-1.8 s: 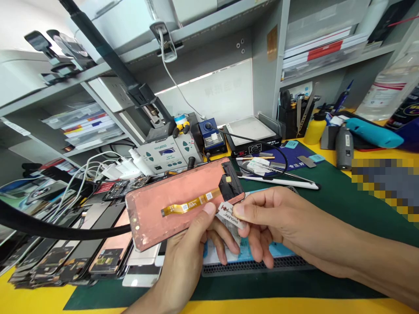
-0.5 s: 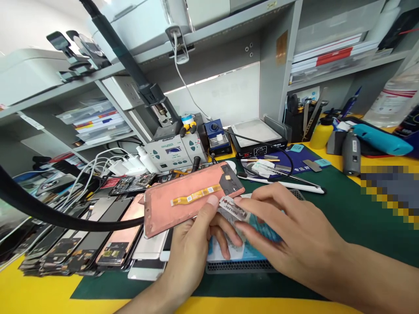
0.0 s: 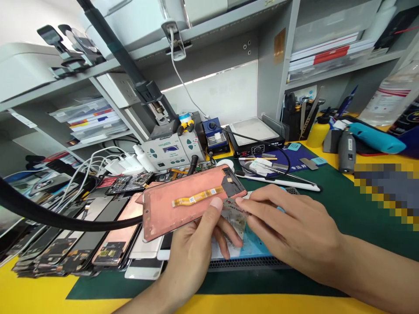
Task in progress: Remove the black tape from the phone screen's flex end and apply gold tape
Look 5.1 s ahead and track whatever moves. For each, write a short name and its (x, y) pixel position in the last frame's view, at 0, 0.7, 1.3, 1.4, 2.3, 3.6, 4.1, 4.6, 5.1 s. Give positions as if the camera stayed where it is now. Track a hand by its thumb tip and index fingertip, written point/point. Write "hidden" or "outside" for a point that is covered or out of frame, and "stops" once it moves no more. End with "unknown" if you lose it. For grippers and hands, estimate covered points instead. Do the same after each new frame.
double-edge razor blade: (234, 205) (234, 202) (234, 202) (234, 201) (232, 203) (234, 203) (236, 200) (246, 182) (258, 170)
left hand: (220, 198)/(239, 242) (222, 196)/(240, 226) (220, 194)/(242, 211) (219, 194)/(242, 209) (219, 197)/(236, 240) (220, 200)/(238, 239) (220, 200)/(238, 223) (222, 200)/(241, 213) (224, 205)/(233, 239)
right hand: (252, 213)/(242, 214) (252, 203)/(239, 201) (251, 204)/(242, 202) (252, 206)/(242, 204) (251, 215)/(240, 209) (249, 212)/(245, 214) (251, 203)/(242, 203) (257, 188)/(253, 195) (253, 181)/(269, 191)

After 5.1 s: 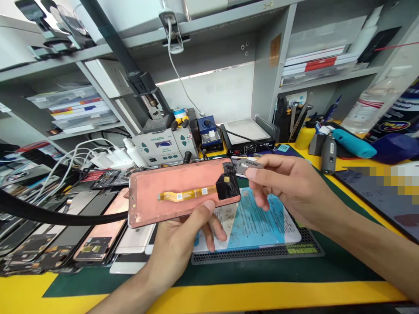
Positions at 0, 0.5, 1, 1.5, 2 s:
copper-backed phone screen with flex cable: (183, 192) (171, 188) (149, 188) (147, 192) (177, 202)
double-edge razor blade: (249, 167) (241, 168) (237, 173) (233, 189) (232, 193)
left hand: (215, 200)/(221, 232) (194, 199)/(208, 210) (186, 202)/(202, 205) (185, 208)/(205, 210) (212, 220)/(226, 229)
right hand: (243, 177)/(257, 187) (236, 183)/(243, 183) (232, 179)/(231, 186) (230, 199)/(227, 207) (230, 200)/(226, 214)

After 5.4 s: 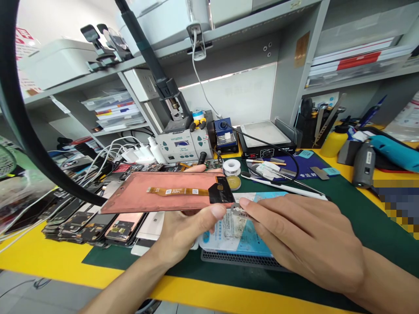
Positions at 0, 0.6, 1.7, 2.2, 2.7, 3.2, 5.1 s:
copper-backed phone screen with flex cable: hidden (172, 192) (171, 190) (174, 189) (176, 187) (179, 186) hidden
double-edge razor blade: (240, 207) (240, 207) (239, 206) (240, 205) (240, 198) (240, 197) (249, 215)
right hand: (258, 219)/(243, 207) (259, 218)/(243, 206) (256, 219)/(243, 206) (254, 213)/(244, 205) (254, 205)/(242, 200) (253, 203)/(242, 200) (246, 227)/(257, 243)

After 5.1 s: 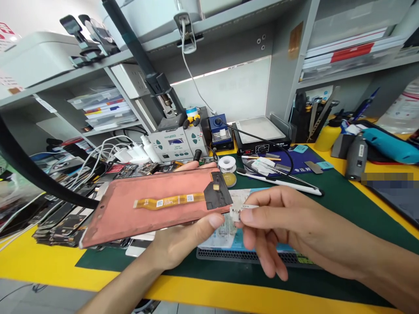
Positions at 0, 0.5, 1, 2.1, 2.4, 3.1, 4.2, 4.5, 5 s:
copper-backed phone screen with flex cable: hidden (159, 223) (159, 222) (163, 205) (164, 200) (195, 173) (200, 166) (202, 167) (205, 173)
double-edge razor blade: (241, 213) (246, 212) (247, 211) (246, 213) (246, 217) (229, 228) (210, 217) (210, 216) (195, 216)
right hand: (237, 225)/(249, 240) (243, 226)/(256, 238) (242, 227)/(250, 230) (244, 226)/(257, 236) (243, 227)/(258, 239) (224, 242)/(241, 256) (203, 221)/(220, 248) (205, 213)/(217, 245) (192, 216)/(199, 239)

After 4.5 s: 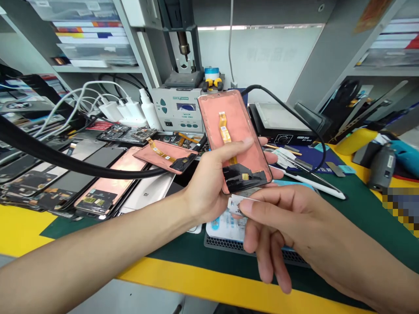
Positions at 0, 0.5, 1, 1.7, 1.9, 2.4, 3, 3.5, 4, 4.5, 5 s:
copper-backed phone screen with flex cable: (234, 141) (233, 151) (232, 152) (228, 142) stops
double-edge razor blade: (239, 205) (225, 203) (229, 196) (229, 200) (229, 199) (228, 201) (228, 199) (228, 199) stops
left hand: (252, 138)/(267, 140) (245, 139)/(260, 143) (240, 139)/(264, 150) (236, 128)/(260, 141) (237, 127)/(263, 139) (237, 126)/(261, 142) (237, 128)/(262, 141) (237, 127)/(261, 139) (236, 125)/(263, 137) (236, 127)/(261, 139) (236, 127)/(262, 141)
right hand: (233, 201)/(248, 243) (221, 203)/(229, 233) (225, 193)/(232, 229) (223, 194)/(230, 228) (223, 195)/(230, 230) (223, 197)/(230, 232) (224, 196)/(232, 231) (221, 194)/(233, 227) (224, 199)/(232, 233) (222, 196)/(229, 232) (224, 195)/(230, 235)

